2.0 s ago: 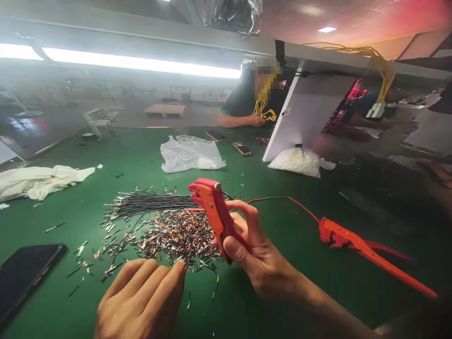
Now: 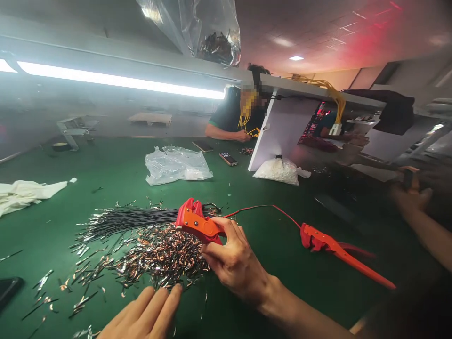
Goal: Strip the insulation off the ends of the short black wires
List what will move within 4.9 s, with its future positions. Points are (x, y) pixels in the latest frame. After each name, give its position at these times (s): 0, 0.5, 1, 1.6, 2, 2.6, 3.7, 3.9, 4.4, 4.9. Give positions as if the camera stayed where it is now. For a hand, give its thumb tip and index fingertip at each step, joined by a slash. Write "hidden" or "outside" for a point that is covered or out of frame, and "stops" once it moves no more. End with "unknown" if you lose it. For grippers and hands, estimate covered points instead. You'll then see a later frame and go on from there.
orange and red wire stripper: (200, 226) (210, 218) (214, 233) (190, 269) (193, 280) (192, 280) (198, 266) (201, 260) (212, 242) (211, 258)
right hand: (209, 249)/(204, 253) (221, 245)/(209, 251) (229, 273)/(206, 248) (212, 310)/(173, 305) outside/(178, 333) (204, 320)/outside (208, 305)/(180, 309) (212, 301)/(177, 301) (215, 287)/(189, 267) (219, 307)/(183, 294)

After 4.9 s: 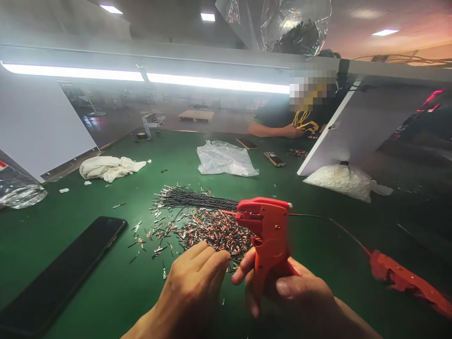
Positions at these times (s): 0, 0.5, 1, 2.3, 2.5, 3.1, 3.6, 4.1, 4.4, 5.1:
orange and red wire stripper: (271, 247) (263, 253) (258, 264) (261, 259) (258, 257) (249, 245) (262, 250) (263, 254) (265, 248) (275, 223)
left hand: (219, 259)/(229, 265) (198, 238)/(207, 237) (198, 238)/(211, 242) (190, 244)/(212, 243) (195, 240)/(211, 240) (197, 237)/(208, 235) (195, 237)/(201, 232) (195, 238)/(206, 239) (195, 240)/(205, 239) (216, 261)/(226, 258)
right hand: (282, 292)/(244, 268) (275, 311)/(245, 279) (278, 321)/(245, 294) (275, 300)/(251, 282) (276, 299)/(248, 280) (266, 286)/(257, 284) (282, 293)/(255, 303) (281, 309)/(258, 307) (281, 289)/(258, 294) (262, 255)/(257, 240)

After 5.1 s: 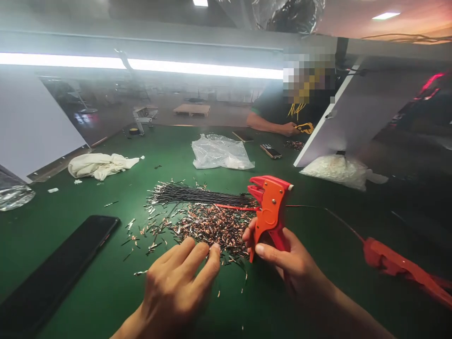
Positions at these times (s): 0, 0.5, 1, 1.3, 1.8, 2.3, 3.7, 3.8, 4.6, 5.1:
orange and red wire stripper: (269, 216) (264, 226) (265, 227) (264, 229) (263, 231) (267, 217) (257, 228) (253, 235) (245, 256) (241, 256)
left hand: (209, 256)/(219, 253) (226, 267)/(233, 262) (218, 272)/(229, 263) (219, 269)/(228, 261) (219, 261)/(225, 258) (205, 241)/(213, 234) (201, 243)/(208, 242) (199, 240)/(207, 241) (217, 278)/(224, 262) (219, 276)/(225, 266)
right hand: (256, 248)/(251, 233) (255, 255)/(251, 251) (274, 269)/(248, 247) (270, 265)/(248, 253) (271, 268)/(247, 260) (267, 248)/(253, 239) (272, 278)/(233, 249) (268, 287)/(226, 245) (242, 307)/(230, 310) (237, 291)/(253, 308)

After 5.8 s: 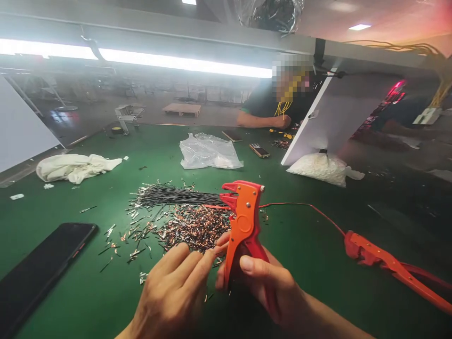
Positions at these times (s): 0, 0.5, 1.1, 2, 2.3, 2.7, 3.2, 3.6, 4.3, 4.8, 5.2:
orange and red wire stripper: (245, 223) (248, 229) (238, 252) (234, 257) (237, 257) (236, 254) (238, 254) (237, 253) (242, 232) (246, 226) (246, 226)
left hand: (200, 262)/(215, 255) (202, 259)/(209, 266) (166, 242)/(175, 239) (159, 239)/(176, 240) (161, 240)/(177, 241) (168, 239)/(179, 241) (170, 237)/(179, 242) (173, 239)/(182, 239) (172, 240)/(176, 239) (187, 254)/(199, 257) (189, 255)/(204, 251)
right hand: (242, 261)/(223, 248) (255, 270)/(221, 255) (261, 298)/(217, 300) (268, 325)/(223, 295) (263, 319)/(227, 301) (251, 316)/(226, 299) (254, 297)/(232, 305) (256, 302)/(229, 309) (253, 276)/(225, 267) (253, 271)/(220, 241) (256, 272)/(220, 245)

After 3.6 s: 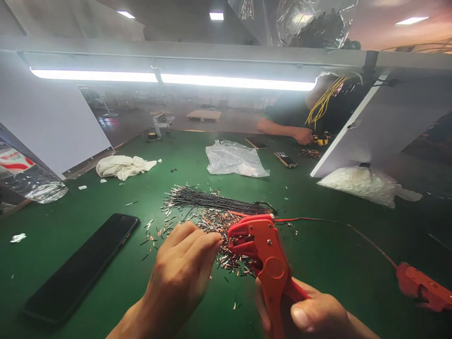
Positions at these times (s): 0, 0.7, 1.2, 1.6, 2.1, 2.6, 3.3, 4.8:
orange and red wire stripper: (273, 265) (278, 243) (284, 239) (284, 238) (275, 260) (275, 268) (275, 268) (285, 230)
left hand: (213, 241)/(222, 241) (209, 241)/(214, 241) (221, 256)/(232, 261) (224, 258)/(238, 257) (212, 239)/(222, 239) (207, 242)/(221, 245) (211, 245)/(225, 246) (219, 246)/(226, 253)
right hand: (298, 319)/(266, 321) (293, 292)/(261, 276) (294, 286)/(257, 249) (298, 288)/(258, 253) (302, 320)/(251, 285) outside/(252, 300) outside/(260, 292) (289, 265)/(262, 248)

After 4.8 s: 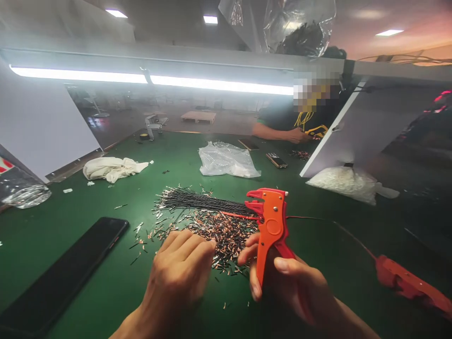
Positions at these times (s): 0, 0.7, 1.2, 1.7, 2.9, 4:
orange and red wire stripper: (273, 228) (268, 229) (271, 219) (249, 238) (280, 241) (266, 271)
left hand: (209, 246)/(215, 253) (211, 260)/(223, 260) (202, 246)/(210, 246) (224, 258)/(230, 249) (218, 246)/(229, 241) (232, 265)/(251, 276)
right hand: (276, 261)/(251, 246) (283, 255)/(252, 248) (277, 253)/(250, 230) (263, 281)/(230, 257) (301, 280)/(247, 284) (293, 323)/outside

